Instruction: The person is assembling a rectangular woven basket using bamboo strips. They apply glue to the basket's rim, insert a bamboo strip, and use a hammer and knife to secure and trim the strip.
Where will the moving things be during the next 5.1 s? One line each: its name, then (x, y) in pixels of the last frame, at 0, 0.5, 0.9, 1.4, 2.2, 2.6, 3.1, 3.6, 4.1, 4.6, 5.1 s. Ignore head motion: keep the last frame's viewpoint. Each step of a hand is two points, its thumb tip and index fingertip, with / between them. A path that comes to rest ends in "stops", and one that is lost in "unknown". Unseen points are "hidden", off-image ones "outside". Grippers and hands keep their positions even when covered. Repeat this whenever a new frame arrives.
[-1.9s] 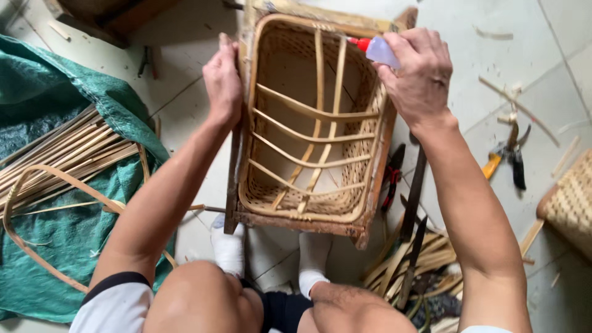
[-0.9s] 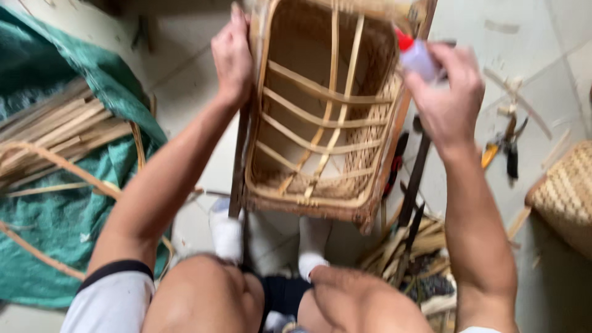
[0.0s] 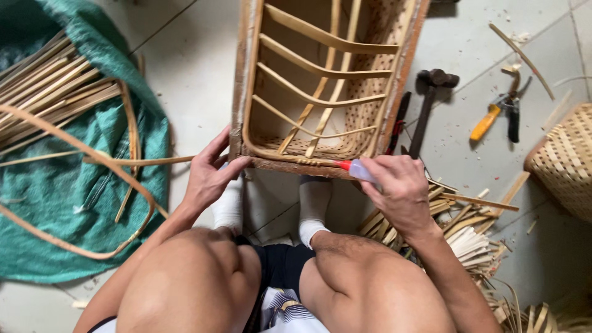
woven basket in wooden frame: (326, 74) (324, 75) (325, 72) (331, 62) (333, 63) (331, 66) (331, 65) (332, 65) (334, 76) (327, 83) (405, 13)
glue bottle with red nozzle: (361, 169) (388, 151) (387, 162) (409, 100) (255, 81) (242, 78) (244, 54) outside (500, 84) stops
left hand: (246, 161)/(232, 124) (244, 160)/(236, 126) (244, 160)/(236, 127) (243, 159)/(235, 126) (235, 147)/(235, 129) (235, 147)/(236, 130) (234, 148)/(235, 131) (211, 82)/(228, 87) outside outside outside
right hand: (366, 180)/(367, 157) (385, 150)/(380, 157) (385, 160)/(379, 166) (410, 98)/(400, 109) (269, 75)/(252, 64) (258, 72)/(243, 63) (252, 37)/(248, 31) (488, 11)/(508, 1) (482, 89)/(503, 87) (426, 3)/(404, 12) outside

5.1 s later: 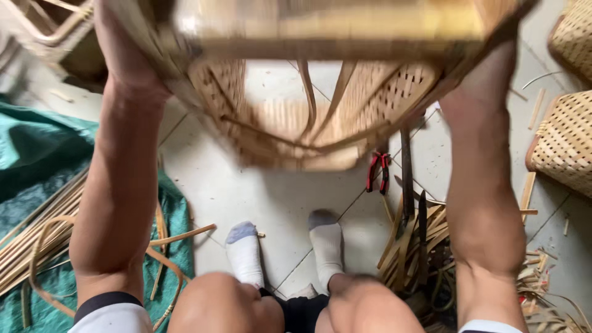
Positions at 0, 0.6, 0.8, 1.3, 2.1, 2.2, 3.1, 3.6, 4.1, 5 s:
woven basket in wooden frame: (314, 79) (295, 103) (299, 107) (308, 121) (301, 127) (305, 127) (308, 127) (303, 130) (314, 122) (312, 116)
knife with long wooden handle: (423, 245) (423, 245) (423, 245) (423, 245) (432, 217) (422, 220) (378, 224) (378, 215) (294, 225) (312, 178)
left hand: outside (243, 205)/(243, 210) (236, 208)/(237, 212) (227, 221)/(227, 219) (326, 215)/(325, 180) (323, 217)/(327, 184) (318, 206)/(328, 188) (317, 214)/(325, 186) (250, 191)/(241, 169) (271, 183)/(245, 156)
right hand: (500, 12)/outside (348, 207)/(353, 216) (347, 209)/(348, 208) (347, 216)/(347, 208) (425, 214)/(426, 211) (417, 226)/(421, 211) (372, 228)/(368, 205) (379, 228)/(368, 202) (278, 234)/(274, 212) (310, 186)/(298, 174)

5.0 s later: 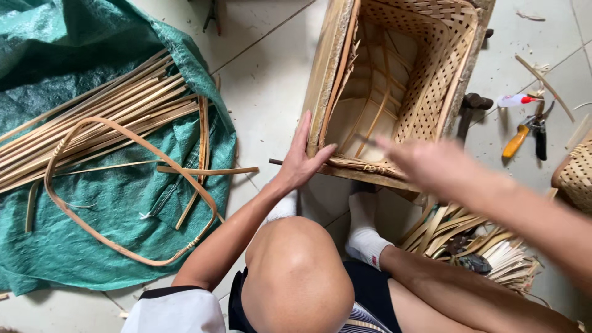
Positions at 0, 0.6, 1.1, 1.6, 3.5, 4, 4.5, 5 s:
woven basket in wooden frame: (398, 88) (396, 83) (394, 78) (383, 88) (391, 86) stops
knife with long wooden handle: (393, 153) (378, 51) (310, 41) (502, 26) hidden outside outside outside
left hand: (332, 147)/(306, 111) (335, 129)/(306, 98) (329, 131)/(306, 96) (358, 82)/(308, 41) (337, 77)/(345, 20) (338, 78)/(344, 25) stops
right hand: (391, 160)/(374, 145) (365, 78)/(377, 67) (323, 55)/(338, 42) (461, 29)/(460, 24) unknown

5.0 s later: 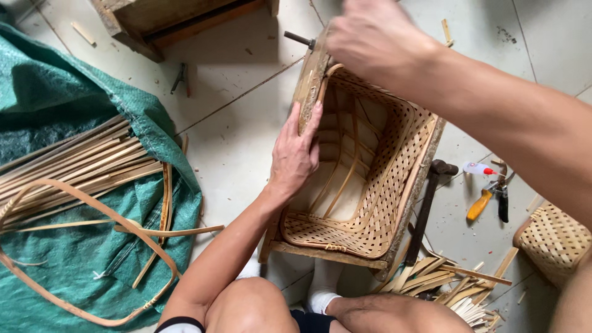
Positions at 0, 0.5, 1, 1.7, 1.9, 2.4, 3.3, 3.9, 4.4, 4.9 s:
woven basket in wooden frame: (359, 159) (357, 159) (359, 158) (331, 160) (325, 158) (328, 159) (340, 149) stops
knife with long wooden handle: (361, 32) (354, 20) (347, 9) (494, 139) (504, 122) (481, 95) (434, 230) (436, 220) (424, 228) (427, 300)
left hand: (309, 145)/(319, 104) (308, 144)/(312, 100) (305, 142)/(300, 101) (388, 103)/(397, 50) (383, 80)/(374, 68) (380, 76)/(376, 72) (395, 195)/(393, 166) (393, 193)/(390, 169) (392, 191)/(390, 169) (365, 227)/(367, 198)
right hand: (356, 45)/(373, 43) (338, 50)/(352, 46) (397, 19)/(389, 18) (465, 120)/(464, 124) (464, 113)/(467, 118) (459, 101)/(462, 106) (429, 205)/(421, 209) (424, 196)/(423, 211) (415, 207)/(408, 212) (417, 272)/(411, 283)

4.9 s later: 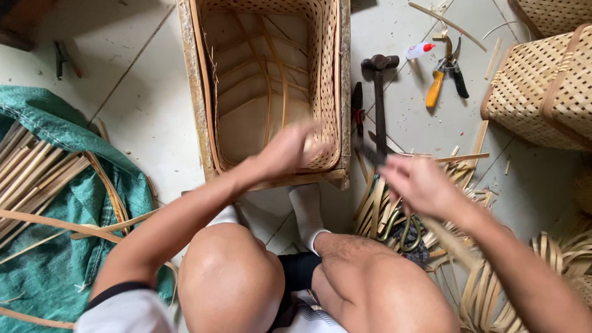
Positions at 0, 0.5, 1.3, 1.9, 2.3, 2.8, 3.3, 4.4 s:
knife with long wooden handle: (402, 190) (381, 197) (412, 157) outside outside outside outside outside
left hand: (325, 148)/(319, 119) (292, 177)/(301, 161) (300, 181)/(308, 148) (256, 2)/outside outside outside outside outside
right hand: (383, 167)/(384, 180) (360, 180)/(370, 194) (398, 145)/(399, 151) outside outside outside outside outside

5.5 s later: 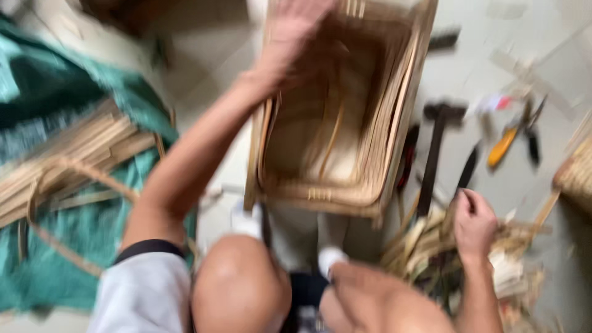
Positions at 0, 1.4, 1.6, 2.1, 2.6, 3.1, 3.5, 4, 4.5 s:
woven basket in wooden frame: (333, 102) (359, 85) stops
knife with long wooden handle: (460, 192) (479, 157) (479, 157) (479, 157) (479, 157) (479, 157) (479, 157) (479, 157) hidden
rounded rectangular bamboo hoop: (97, 220) (97, 220) (131, 248) (170, 270) (152, 294) stops
long flat bamboo strip: hidden hidden hidden hidden (80, 205) (88, 190) (148, 188) (149, 139) (179, 122)
left hand: (332, 52)/outside (213, 232)/(209, 227) (199, 223)/(185, 225) (228, 304)/(220, 299) (143, 155)/(138, 152) (138, 137)/(142, 132) (275, 159)/(246, 147) (145, 160)/(159, 159) (138, 150)/(138, 143)
right hand: (449, 198)/(456, 193) (347, 265)/(354, 252) (419, 214)/(428, 214) (469, 154)/(476, 163) (495, 109)/(503, 111) (458, 95)/(464, 70) (343, 87)/(342, 82) (486, 72)/(480, 78) (415, 123)/(410, 99)

